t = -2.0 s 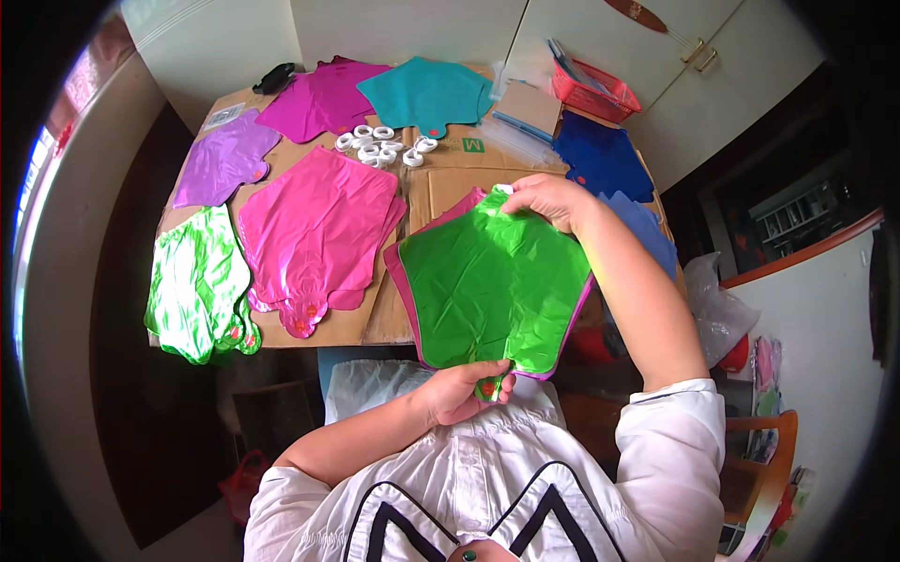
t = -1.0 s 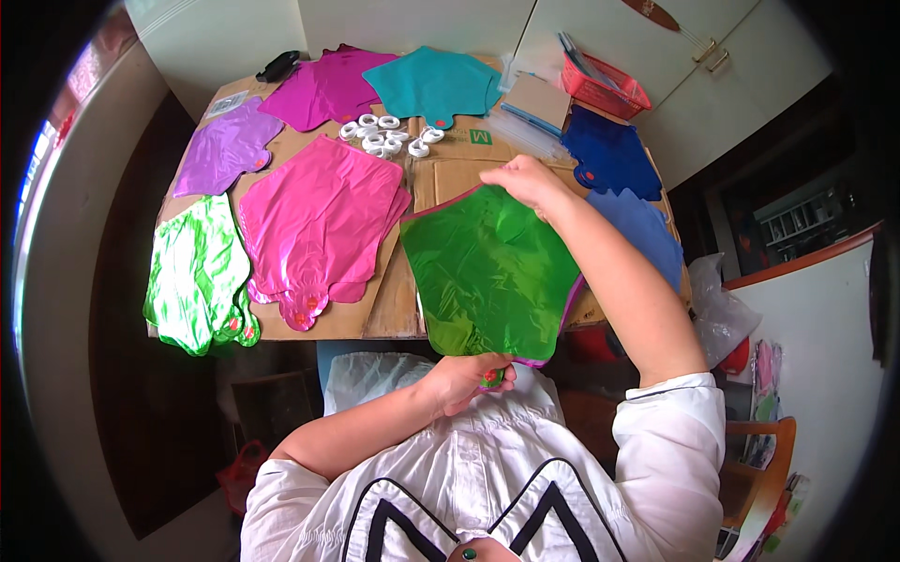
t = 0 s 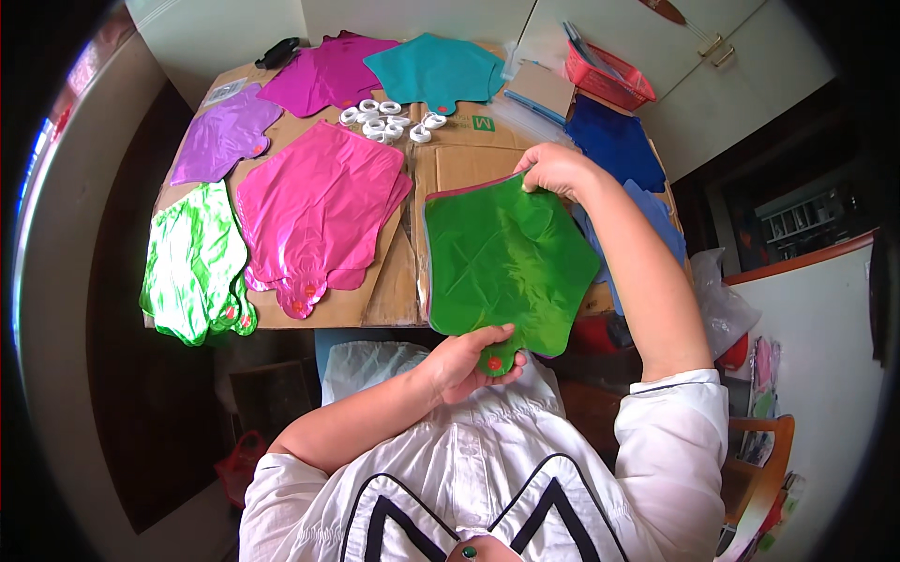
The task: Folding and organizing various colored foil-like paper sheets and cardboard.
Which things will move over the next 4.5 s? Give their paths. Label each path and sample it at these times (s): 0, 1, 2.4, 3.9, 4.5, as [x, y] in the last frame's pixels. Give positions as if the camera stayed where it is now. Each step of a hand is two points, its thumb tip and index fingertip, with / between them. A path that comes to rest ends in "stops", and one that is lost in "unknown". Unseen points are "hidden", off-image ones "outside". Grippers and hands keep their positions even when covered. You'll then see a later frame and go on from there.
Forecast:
stack of multicolored foil balloons: [509, 264] [498, 267] [492, 262] stops
left hand: [509, 327]/[518, 334] [498, 342]/[515, 348] [501, 336]/[517, 342] stops
right hand: [521, 188]/[512, 176] [515, 185]/[501, 176] [506, 176]/[493, 166] [488, 163]/[497, 171] [506, 177]/[492, 164]

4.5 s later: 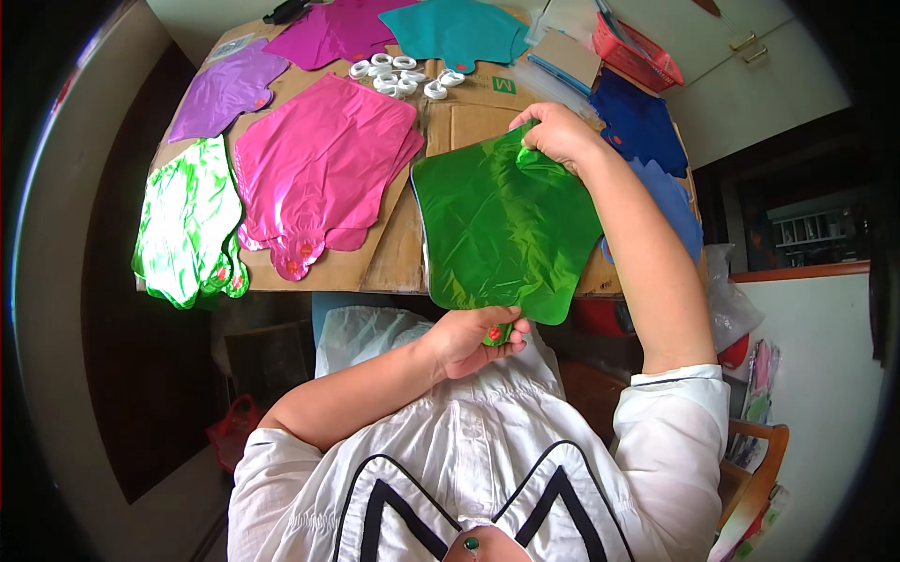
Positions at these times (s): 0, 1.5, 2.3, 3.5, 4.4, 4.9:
stack of multicolored foil balloons: [506, 225] [526, 208] [520, 235] [506, 231] stops
left hand: [513, 307]/[520, 312] [537, 293]/[538, 311] [519, 297]/[521, 312] stops
right hand: [526, 143]/[512, 129] [469, 155]/[438, 135] [507, 172]/[497, 169] [442, 176]/[418, 168] [443, 158]/[431, 156] [435, 163]/[425, 163]

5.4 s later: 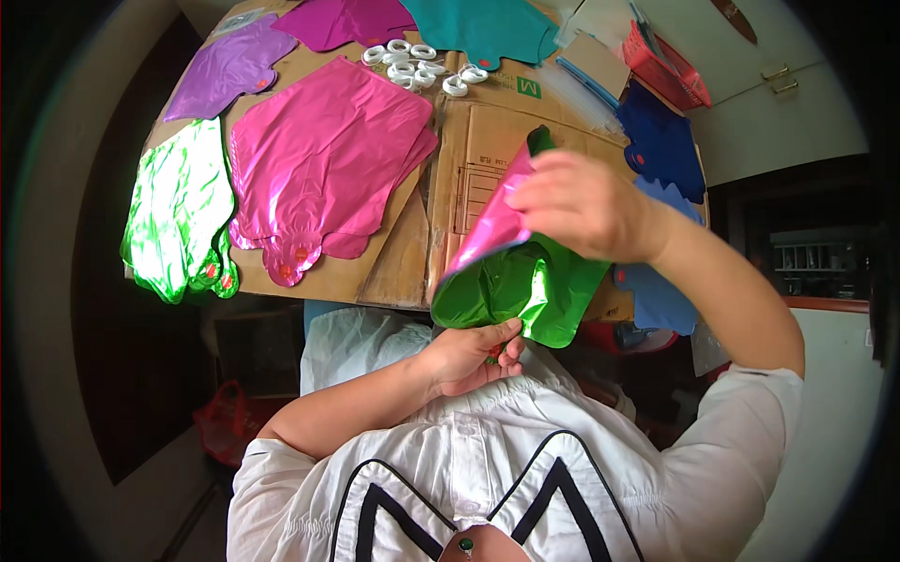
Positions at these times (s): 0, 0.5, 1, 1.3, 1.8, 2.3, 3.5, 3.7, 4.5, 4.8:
stack of multicolored foil balloons: [520, 260] [539, 252] [529, 252] [516, 247] [527, 243] stops
left hand: [515, 319]/[515, 336] [513, 319]/[509, 333] [510, 319]/[509, 338] [509, 320]/[509, 335] [511, 318]/[507, 334] [507, 321]/[506, 332] [504, 247]/[510, 229] [488, 286]/[516, 228] [459, 335]/[481, 318] [476, 267]/[498, 239]
right hand: [545, 225]/[540, 218] [569, 226]/[567, 221] [484, 170]/[475, 166] [440, 169]/[440, 170] [548, 206]/[540, 199] [551, 211]/[542, 200] [548, 218]/[550, 210] stops

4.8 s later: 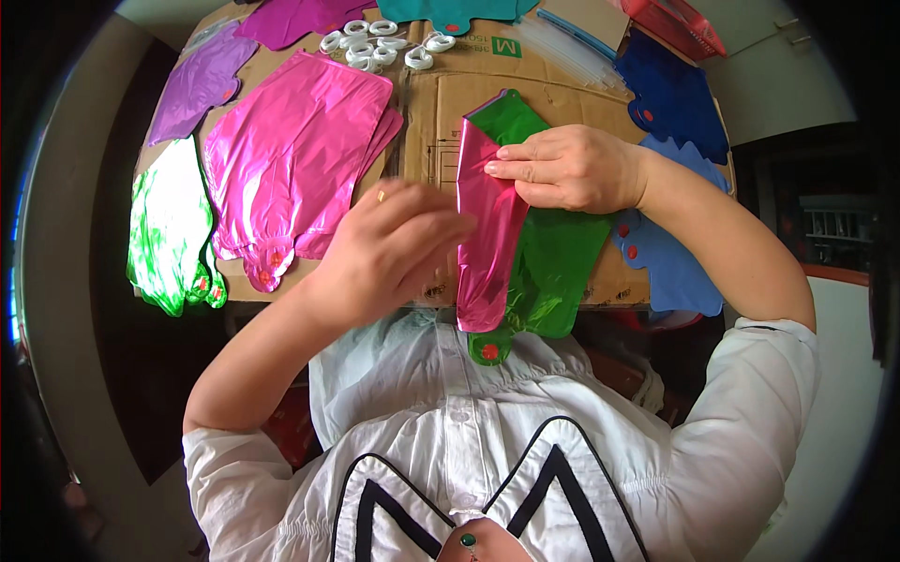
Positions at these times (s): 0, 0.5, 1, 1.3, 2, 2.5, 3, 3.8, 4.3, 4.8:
left hand: [455, 257]/[473, 225] [462, 313]/[490, 196] [474, 269]/[501, 153] [481, 284]/[504, 158] [480, 286]/[498, 162] [471, 213]/[486, 150] [460, 199]/[497, 156] [458, 202]/[485, 172] [463, 247]/[495, 156] [460, 247]/[494, 155]
right hand: [538, 190]/[539, 181] [536, 194]/[534, 184] [558, 194]/[561, 185] [578, 326]/[588, 345] [589, 219]/[584, 217] [588, 263]/[608, 248] [466, 232]/[467, 241] [462, 239]/[467, 228] [452, 340]/[451, 330] [564, 292]/[534, 307]

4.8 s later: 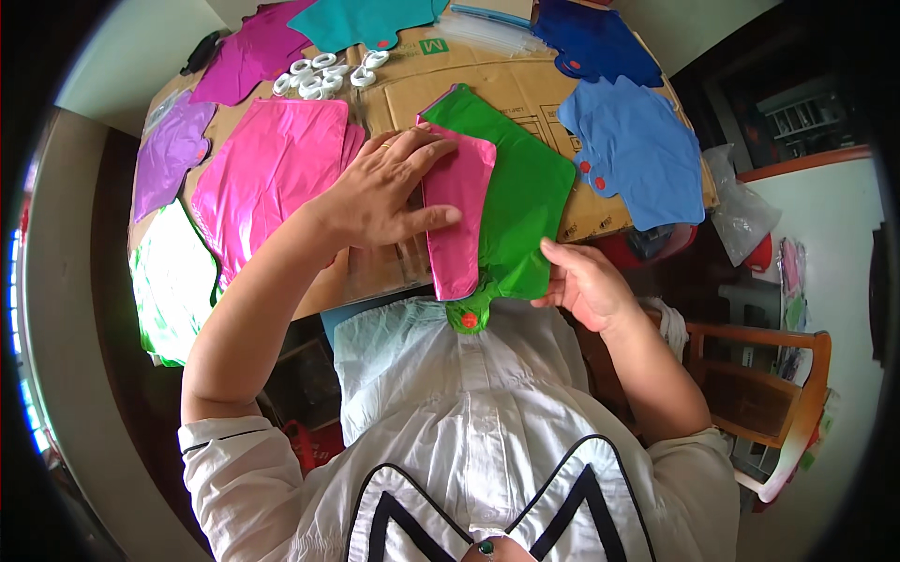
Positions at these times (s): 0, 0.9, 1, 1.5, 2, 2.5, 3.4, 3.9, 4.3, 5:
stack of multicolored foil balloons: [492, 200] [490, 166] [488, 166] [484, 163] [460, 168] [459, 163] [464, 166] [464, 157] [483, 162] [503, 211]
left hand: [446, 226]/[451, 138] [455, 228]/[441, 112] [451, 233]/[440, 114] [457, 240]/[437, 113] [461, 235]/[429, 99] [456, 240]/[448, 120] [457, 249]/[453, 131] [457, 217]/[412, 90] [472, 194]/[482, 189] [476, 236]/[493, 233]
right hand: [550, 237]/[530, 262] [533, 128]/[535, 140] [533, 133]/[537, 136] [524, 117]/[539, 112] [448, 165]/[451, 152] [458, 170]/[450, 154] [538, 196]/[528, 169] [467, 138]/[464, 136] [488, 177]/[479, 168] [528, 239]/[510, 243]

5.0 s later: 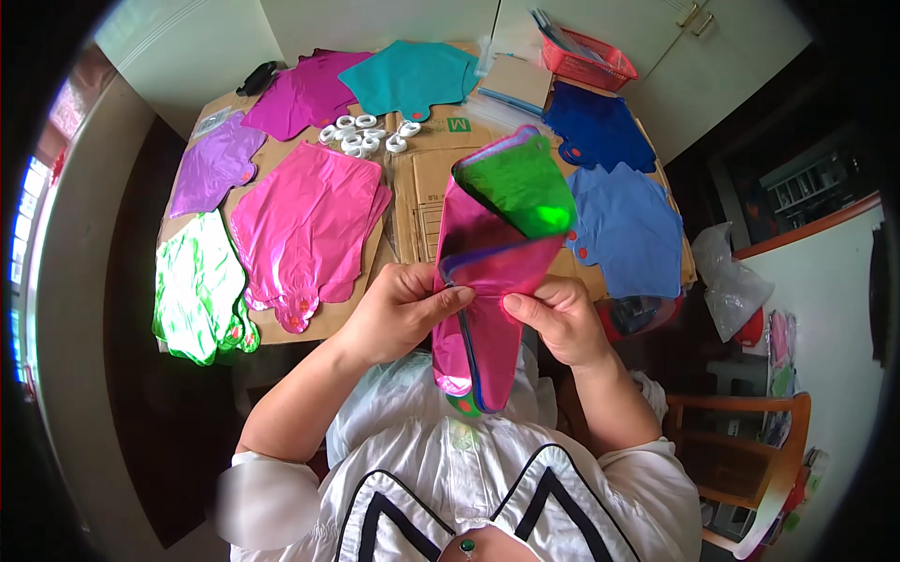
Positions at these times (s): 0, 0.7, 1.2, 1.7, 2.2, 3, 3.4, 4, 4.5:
stack of multicolored foil balloons: [492, 274] [485, 328] [471, 298] [473, 317] [480, 352] [480, 339] [486, 289] [484, 274] [593, 195]
left hand: [469, 292]/[482, 291] [479, 311]/[501, 293] [453, 273]/[457, 256] [458, 308]/[456, 319] [446, 311]/[469, 310] [464, 304]/[475, 308] [449, 304]/[459, 297] [450, 291]/[454, 248] [500, 88]/[499, 83]
right hand: [509, 298]/[495, 300] [534, 286]/[515, 291] [507, 298]/[491, 282] [501, 303]/[497, 315] [516, 312]/[503, 317] [510, 316]/[488, 276] [493, 312]/[486, 311] [497, 301]/[488, 298] [597, 217]/[591, 217]

